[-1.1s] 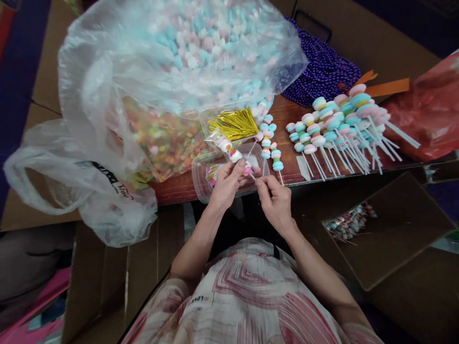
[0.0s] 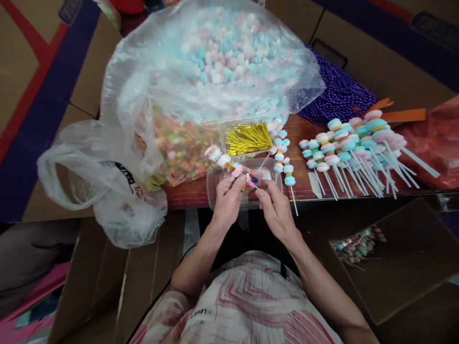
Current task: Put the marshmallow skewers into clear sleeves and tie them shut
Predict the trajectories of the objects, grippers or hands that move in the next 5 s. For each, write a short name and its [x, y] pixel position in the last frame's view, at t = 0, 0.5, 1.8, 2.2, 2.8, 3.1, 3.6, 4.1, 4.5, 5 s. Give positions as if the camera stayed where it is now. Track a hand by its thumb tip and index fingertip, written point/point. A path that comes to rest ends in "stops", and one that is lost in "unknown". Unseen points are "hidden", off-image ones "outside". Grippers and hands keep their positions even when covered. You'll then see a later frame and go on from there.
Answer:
marshmallow skewer in clear sleeve: [228, 164] [211, 149] [260, 161] [258, 161] [272, 166] [272, 162] [268, 160] [273, 186] [295, 194] hidden
gold twist tie: hidden hidden [246, 178] [251, 180] [260, 186] [265, 190] [270, 189] [280, 198] hidden hidden
left hand: [250, 175]/[251, 173] [227, 165]/[227, 170] unknown
right hand: [254, 188]/[252, 194] [253, 149]/[249, 155] [248, 181]/[254, 188] [253, 185]/[256, 190] [264, 184]/[265, 185] [269, 187]/[261, 189] [268, 188]/[262, 187] [278, 197]/[270, 198] [291, 220]/[288, 224] [359, 225]/[354, 235]

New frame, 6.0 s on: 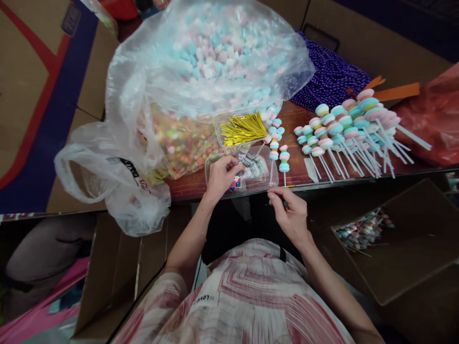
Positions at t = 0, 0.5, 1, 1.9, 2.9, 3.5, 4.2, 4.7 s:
clear printed sleeve: [247, 166] [251, 168] [254, 172] [253, 173] [253, 169] [245, 161] [238, 158] [235, 159]
left hand: [242, 166]/[239, 170] [244, 159]/[237, 165] [257, 168]/[250, 174] [248, 164]/[244, 171] [242, 157]/[239, 167] [232, 145]/[232, 156] [225, 147]/[228, 155] [225, 146]/[225, 157]
right hand: [270, 195]/[267, 195] [258, 178]/[258, 182] [265, 174]/[267, 179] [267, 174]/[272, 188] [275, 168]/[276, 190] [338, 140]/[335, 145] [302, 180]/[298, 182] [297, 183]/[291, 181]

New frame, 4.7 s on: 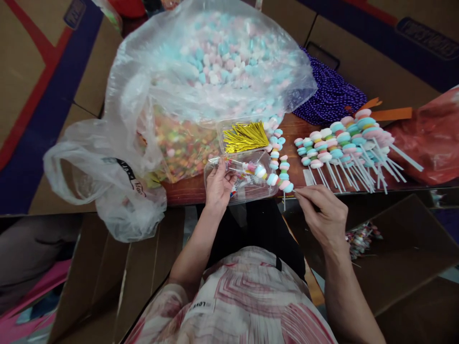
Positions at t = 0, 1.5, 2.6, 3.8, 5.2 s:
clear printed sleeve: [235, 167] [251, 172] [216, 161] [218, 149] [258, 161]
pastel marshmallow skewer: [272, 179] [252, 174] [216, 161] [218, 149] [258, 161]
left hand: [226, 153]/[226, 164] [254, 170]/[256, 174] [236, 173]/[240, 169] [221, 164]/[220, 167] unknown
right hand: [296, 195]/[291, 193] [267, 192]/[264, 201] [237, 177]/[238, 188] [240, 126]/[242, 115] [250, 179]/[251, 181]

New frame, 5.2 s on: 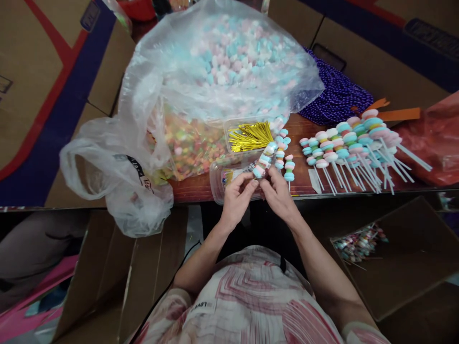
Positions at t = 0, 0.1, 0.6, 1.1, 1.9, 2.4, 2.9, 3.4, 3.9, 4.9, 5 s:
clear printed sleeve: [265, 160] [264, 161] [261, 158] [249, 177] [344, 193] hidden hidden hidden hidden hidden hidden
pastel marshmallow skewer: [265, 160] [264, 161] [261, 158] [249, 177] [344, 193] hidden hidden hidden hidden hidden hidden
gold twist tie: hidden hidden [261, 184] [276, 179] hidden hidden hidden hidden hidden hidden hidden
clear printed sleeve: hidden hidden hidden hidden hidden [255, 177] [258, 173] [257, 180] [254, 178] [263, 172] [255, 172]
right hand: [256, 178]/[257, 179] [255, 178]/[260, 182] [264, 183]/[254, 181] [271, 181]/[268, 185] [330, 225]/[323, 230] [345, 208]/[335, 205] [262, 183]/[264, 183] [269, 180]/[265, 194] [272, 179]/[274, 194] [321, 159]/[309, 180] [333, 157]/[330, 164]

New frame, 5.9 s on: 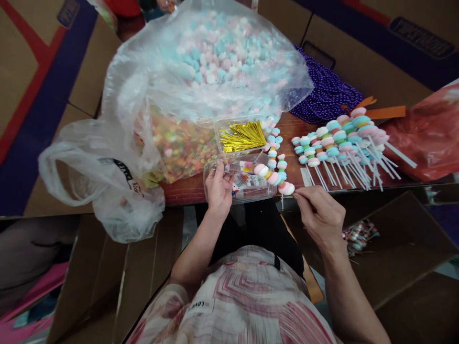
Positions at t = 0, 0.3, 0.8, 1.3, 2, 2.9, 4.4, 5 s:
clear printed sleeve: [235, 168] [235, 172] [243, 173] [230, 167] [219, 158] [210, 148] [237, 152] [246, 156]
pastel marshmallow skewer: [273, 178] [266, 183] [252, 179] [235, 170] [219, 158] [210, 148] [237, 152] [246, 156]
left hand: [225, 156]/[222, 163] [223, 158]/[221, 165] [234, 163]/[232, 169] [230, 157]/[231, 163] [230, 167]/[236, 167] [218, 164]/[217, 168] [233, 170]/[229, 175] [241, 171]/[234, 179]
right hand: [295, 194]/[289, 196] [289, 198]/[283, 199] [272, 192]/[269, 197] [264, 194]/[260, 198] [243, 189]/[243, 198] [256, 135]/[252, 139] [236, 172]/[238, 179] [243, 176]/[246, 182]

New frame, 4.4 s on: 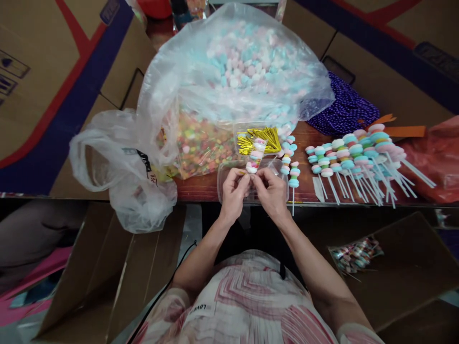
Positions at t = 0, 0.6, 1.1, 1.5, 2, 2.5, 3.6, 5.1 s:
clear printed sleeve: [256, 156] [264, 161] [269, 165] [264, 162] [268, 162] [276, 181] hidden hidden
pastel marshmallow skewer: [256, 156] [264, 161] [269, 165] [264, 162] [268, 162] [276, 181] hidden hidden
gold twist tie: [250, 174] [247, 171] [255, 178] [262, 183] [271, 183] [282, 183] hidden hidden
short marshmallow skewer: [294, 177] [294, 177] [294, 177] [294, 177] [294, 177] [294, 177] [294, 177] [305, 180]
left hand: [252, 173]/[246, 178] [259, 175]/[250, 182] [264, 181]/[259, 182] [264, 179]/[257, 183] [270, 180]/[260, 184] [265, 178]/[267, 197] [296, 152]/[297, 156] [305, 166]/[300, 173]
right hand: [252, 175]/[254, 183] [259, 180]/[261, 186] [263, 185]/[265, 185] [265, 183]/[263, 187] [266, 188]/[259, 186] [285, 187]/[279, 193] [296, 202]/[296, 203] [309, 196]/[302, 198]

